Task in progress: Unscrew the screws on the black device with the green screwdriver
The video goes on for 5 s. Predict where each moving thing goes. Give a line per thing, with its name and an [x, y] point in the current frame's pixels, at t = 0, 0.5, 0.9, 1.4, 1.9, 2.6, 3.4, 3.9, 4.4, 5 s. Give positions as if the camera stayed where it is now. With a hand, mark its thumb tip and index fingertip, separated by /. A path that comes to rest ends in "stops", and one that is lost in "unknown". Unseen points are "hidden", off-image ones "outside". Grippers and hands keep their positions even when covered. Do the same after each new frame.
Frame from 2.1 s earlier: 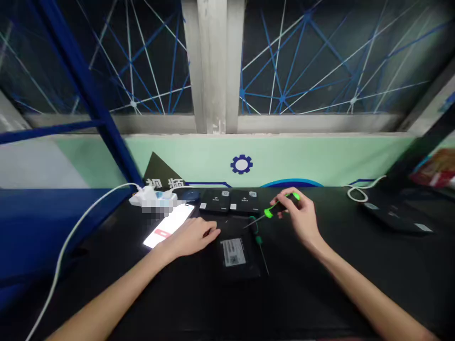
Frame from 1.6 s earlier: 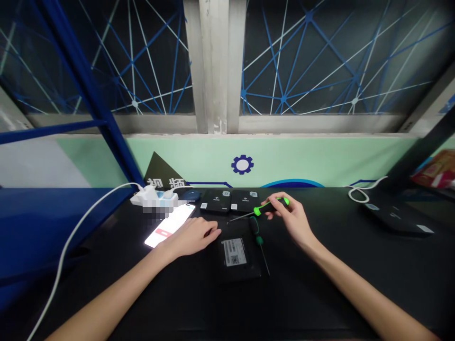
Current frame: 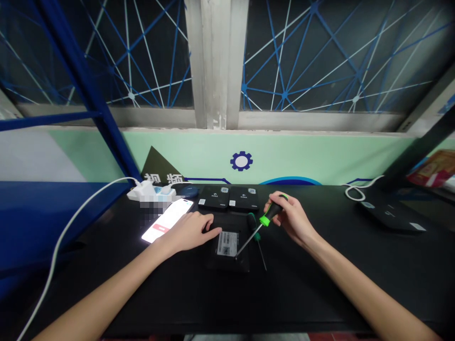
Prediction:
bright green and black screwdriver: [266, 220] [265, 217] [266, 221] [265, 224] [265, 224] [266, 224] [259, 216] [266, 215] [261, 205] [256, 196]
left hand: [220, 228]/[205, 233] [221, 228]/[205, 233] [221, 228]/[205, 233] [221, 229]/[205, 233] [218, 233]/[216, 237] [223, 265]/[234, 268] [224, 239]/[204, 242] [222, 226]/[222, 224] [229, 235]/[231, 217] [229, 236]/[230, 215]
right hand: [270, 194]/[271, 204] [271, 191]/[273, 204] [268, 192]/[273, 206] [267, 195]/[271, 208] [268, 196]/[274, 208] [267, 196]/[275, 210] [270, 195]/[271, 207] [279, 194]/[280, 205] [258, 180]/[267, 193] [245, 197]/[247, 195]

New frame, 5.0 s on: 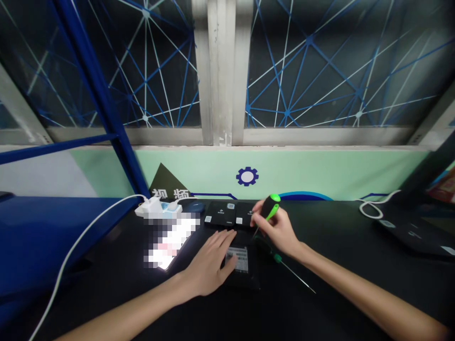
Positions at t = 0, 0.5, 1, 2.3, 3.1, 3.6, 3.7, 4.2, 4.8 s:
bright green and black screwdriver: [264, 215] [261, 224] [258, 221] [260, 217] [255, 218] [258, 222] [258, 223] [251, 222] [263, 222]
left hand: [237, 258]/[238, 234] [241, 281]/[239, 236] unknown
right hand: [253, 216]/[254, 214] [253, 234]/[249, 237] [250, 232]/[247, 235] [253, 230]/[251, 234] [251, 231]/[248, 235] [252, 234]/[246, 234] [251, 235]/[246, 237] [247, 236]/[250, 240] [252, 231]/[249, 237]

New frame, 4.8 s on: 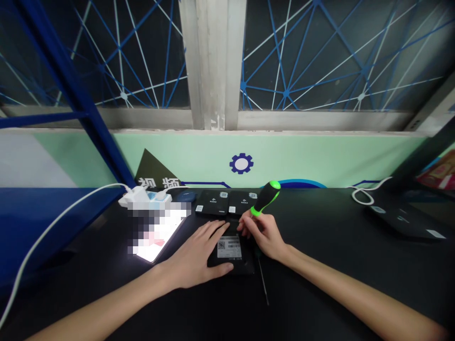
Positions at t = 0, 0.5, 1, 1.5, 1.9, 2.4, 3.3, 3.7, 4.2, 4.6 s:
bright green and black screwdriver: [257, 209] [255, 209] [253, 205] [259, 200] [258, 198] [255, 196] [262, 194] stops
right hand: [245, 219]/[242, 225] [243, 219]/[244, 224] [246, 218]/[243, 217] [250, 214]/[246, 214] [248, 211]/[247, 215] [244, 211]/[244, 212] [253, 205]/[253, 209] [250, 209]/[249, 211] stops

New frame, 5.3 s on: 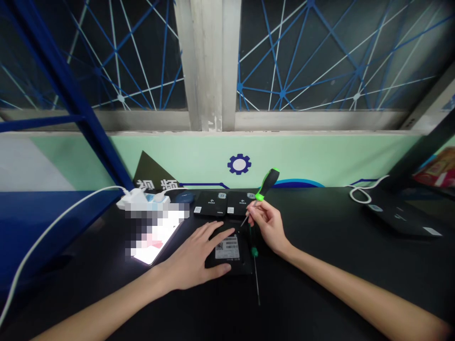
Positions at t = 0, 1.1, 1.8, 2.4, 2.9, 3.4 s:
bright green and black screwdriver: [260, 196] [248, 209] [247, 210] [249, 210] [245, 210] [242, 211]
right hand: [250, 209]/[249, 211] [243, 222]/[238, 224] [242, 223]/[237, 221] [240, 223]/[240, 225] stops

